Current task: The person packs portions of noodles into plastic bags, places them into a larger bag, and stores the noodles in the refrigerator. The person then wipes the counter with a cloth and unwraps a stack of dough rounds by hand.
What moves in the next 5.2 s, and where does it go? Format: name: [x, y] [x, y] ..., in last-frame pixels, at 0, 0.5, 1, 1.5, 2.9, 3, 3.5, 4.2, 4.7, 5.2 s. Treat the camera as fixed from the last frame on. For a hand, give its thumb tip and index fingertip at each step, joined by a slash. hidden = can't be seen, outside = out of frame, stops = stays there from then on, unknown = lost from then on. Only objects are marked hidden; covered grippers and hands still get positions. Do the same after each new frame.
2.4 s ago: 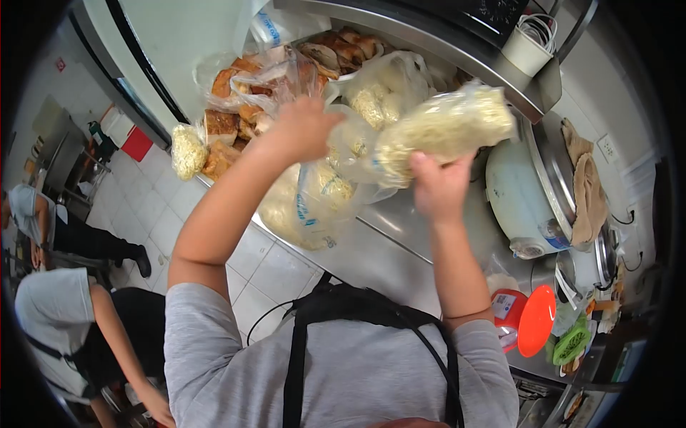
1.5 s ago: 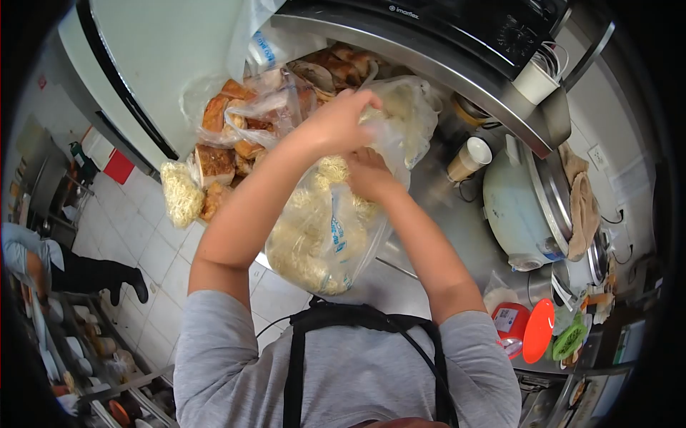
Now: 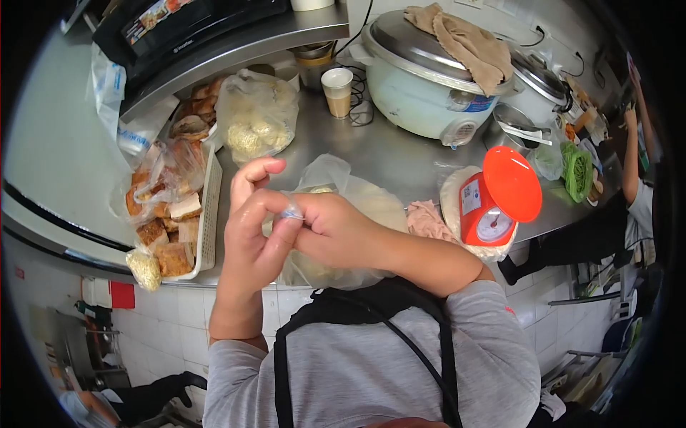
large plastic bag of noodle portions: [343, 230] [349, 213] [324, 248] [317, 237] [317, 220] [310, 215] [326, 222] stops
left hand: [293, 221]/[288, 203] [258, 194]/[272, 201] [299, 228]/[302, 220] [273, 221]/[271, 208] [240, 232]/[247, 240] [260, 215]/[265, 217] [331, 218]/[329, 219] [325, 215]/[326, 217] [324, 214]/[325, 215] [317, 228]/[318, 220]
right hand: [280, 235]/[283, 226] [306, 257]/[307, 253] [284, 228]/[277, 221] [283, 223]/[296, 228] [350, 194]/[355, 186] [339, 206]/[339, 192] [310, 183]/[310, 179] [329, 217]/[331, 210] [332, 216]/[330, 211] [321, 210]/[325, 207]

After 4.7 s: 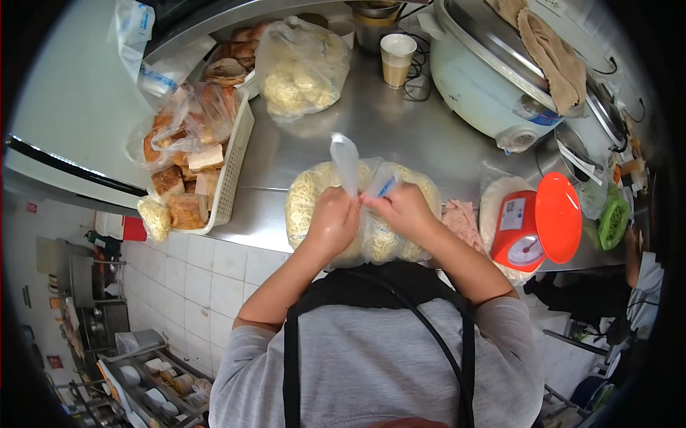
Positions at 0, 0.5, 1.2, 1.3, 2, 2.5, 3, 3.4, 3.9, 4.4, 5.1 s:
large plastic bag of noodle portions: [363, 212] [363, 208] [359, 209] [359, 209] [354, 210] [353, 208] [352, 210] [307, 206] [320, 221] [318, 219] [319, 231]
glass refrigerator door: [66, 182] [66, 182] [66, 182] [66, 182] [66, 182] [66, 182] [66, 182] [66, 182] [103, 215] [92, 200] [92, 253]
left hand: [360, 201]/[361, 201] [349, 214]/[352, 207] [347, 210]/[345, 204] [346, 211]/[345, 205] [352, 220]/[348, 221] [346, 213]/[348, 208] [346, 231]/[348, 224] [316, 233]/[320, 223] [68, 186]/[53, 200] [47, 186]/[56, 185] [51, 313]/[50, 298]
right hand: [369, 205]/[368, 198] [358, 197]/[363, 193] [357, 211]/[357, 208] [357, 205]/[358, 205] [357, 178]/[361, 174] [361, 185]/[370, 188] [351, 169]/[362, 164] [350, 236]/[348, 192] [348, 245]/[347, 213] [349, 223]/[353, 213] [348, 233]/[352, 227]

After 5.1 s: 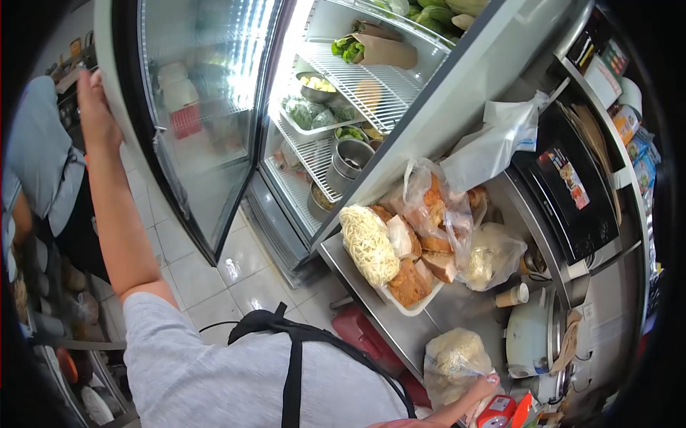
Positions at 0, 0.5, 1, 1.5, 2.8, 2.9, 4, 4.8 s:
large plastic bag of noodle portions: [458, 366] [482, 327] [275, 56] [339, 53] [401, 65] [403, 64] [407, 70] [407, 70]
glass refrigerator door: [193, 112] [174, 93] [202, 39] [202, 39] [202, 39] [202, 39] [202, 39] [178, 91]
left hand: [91, 74]/[120, 58] [104, 71]/[79, 73] [233, 61]/[279, 82] [315, 60]/[337, 65] [346, 82]/[369, 66] [334, 95]/[353, 75] [264, 94]/[270, 83] [210, 159]/[207, 152]
right hand: [482, 377]/[489, 376] [551, 343]/[564, 353] [327, 6]/outside [367, 26]/[365, 27] [393, 65]/[389, 51] [395, 63]/[389, 50] [516, 264]/[525, 273] [513, 274]/[516, 270]

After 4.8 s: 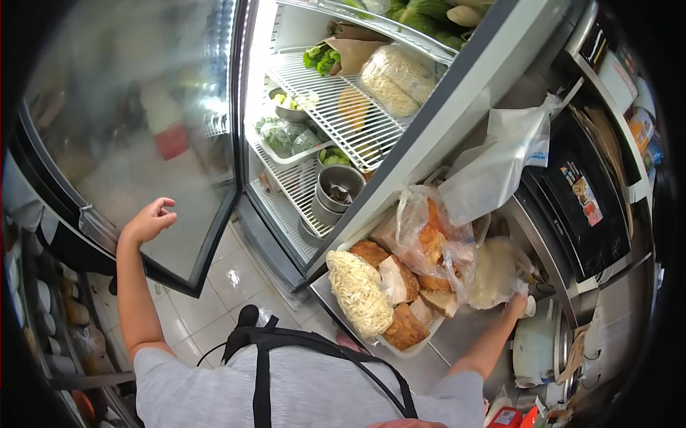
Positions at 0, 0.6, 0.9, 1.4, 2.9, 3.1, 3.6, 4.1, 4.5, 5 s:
large plastic bag of noodle portions: [398, 80] [398, 80] [398, 80] [398, 80] [398, 80] [398, 80] [398, 80] [377, 67] [371, 58] [378, 67]
large plastic bag of noodle portions: [496, 273] [482, 332] [473, 343] stops
glass refrigerator door: [139, 134] [138, 125] [170, 41] stops
leafy greens wrapped in brown paper: [346, 56] [346, 56] [350, 54] [353, 66] [326, 57] [304, 82] [375, 146] [380, 125] [399, 96] [402, 82]
left hand: [175, 218]/[173, 205] [184, 181]/[185, 169] [328, 62]/[320, 34] [343, 58]/[343, 54] [303, 45]/[312, 40] [270, 58]/[286, 63] [327, 112]/[354, 104] [404, 77]/[421, 66] [406, 70]/[417, 53] [388, 80]/[403, 71]
right hand: [519, 291]/[523, 286] [516, 364]/[521, 363] [497, 383]/[497, 381] [477, 386]/[482, 385] [489, 376]/[523, 366] [477, 310]/[520, 286] [315, 136]/[392, 117] [355, 105]/[405, 92] [394, 69]/[430, 65] [423, 49]/[421, 47]

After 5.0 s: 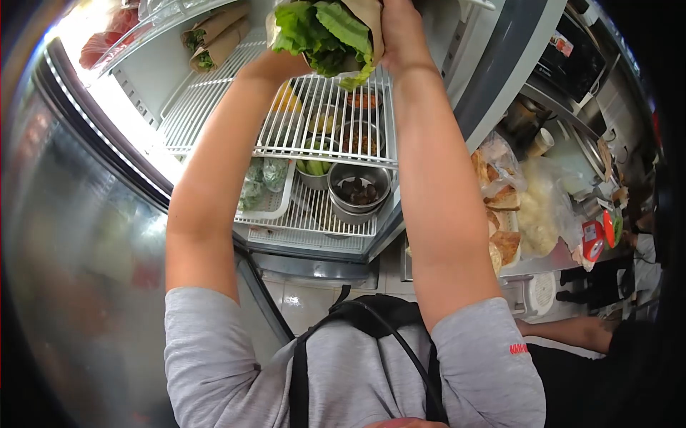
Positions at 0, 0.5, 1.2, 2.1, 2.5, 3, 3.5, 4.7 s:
large plastic bag of noodle portions: [539, 209] [539, 209] [539, 209] [539, 209] [544, 207] [549, 230] [545, 232] [537, 236]
leafy greens wrapped in brown paper: [330, 32] [410, 32] [381, 52] hidden hidden hidden hidden hidden
left hand: [334, 41]/[338, 19] [381, 30]/[371, 12] [385, 24]/[382, 13] [539, 198]/[533, 170] [576, 243]/[571, 208] [562, 188]/[560, 186] [571, 204]/[567, 189] [559, 229]/[564, 225]
right hand: outside [363, 27]/[416, 21] [485, 231]/[495, 203] [578, 198]/[580, 193] [576, 175]/[575, 181] [603, 191]/[602, 197] [581, 200]/[578, 200] [559, 210]/[564, 206]

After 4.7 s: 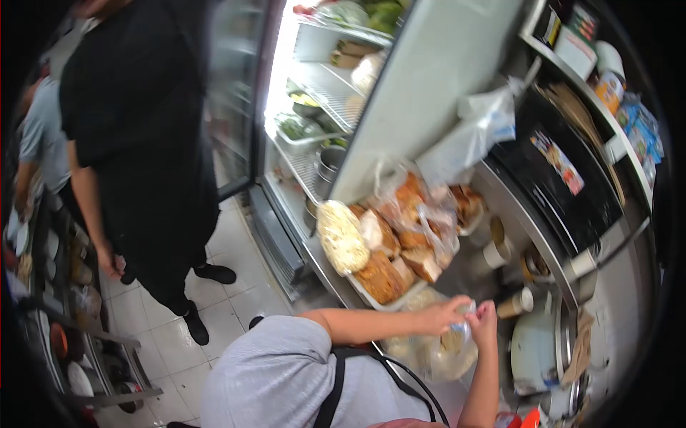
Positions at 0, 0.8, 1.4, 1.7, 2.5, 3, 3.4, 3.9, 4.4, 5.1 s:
left hand: [453, 325]/[461, 320] [463, 342]/[465, 340] [471, 320]/[469, 317] [463, 325]/[469, 310] [454, 332]/[449, 330] [450, 331]/[446, 330] [448, 334]/[445, 330] [445, 338]/[451, 335] [449, 332]/[450, 330] [450, 341]/[455, 334]
right hand: [469, 313]/[478, 312] [484, 312]/[485, 319] [478, 331]/[493, 313] [483, 328]/[486, 328] [460, 330]/[459, 333] [456, 337]/[456, 338] [454, 339]/[454, 337] [466, 338]/[467, 332] [455, 338]/[453, 336] [456, 337]/[451, 337]

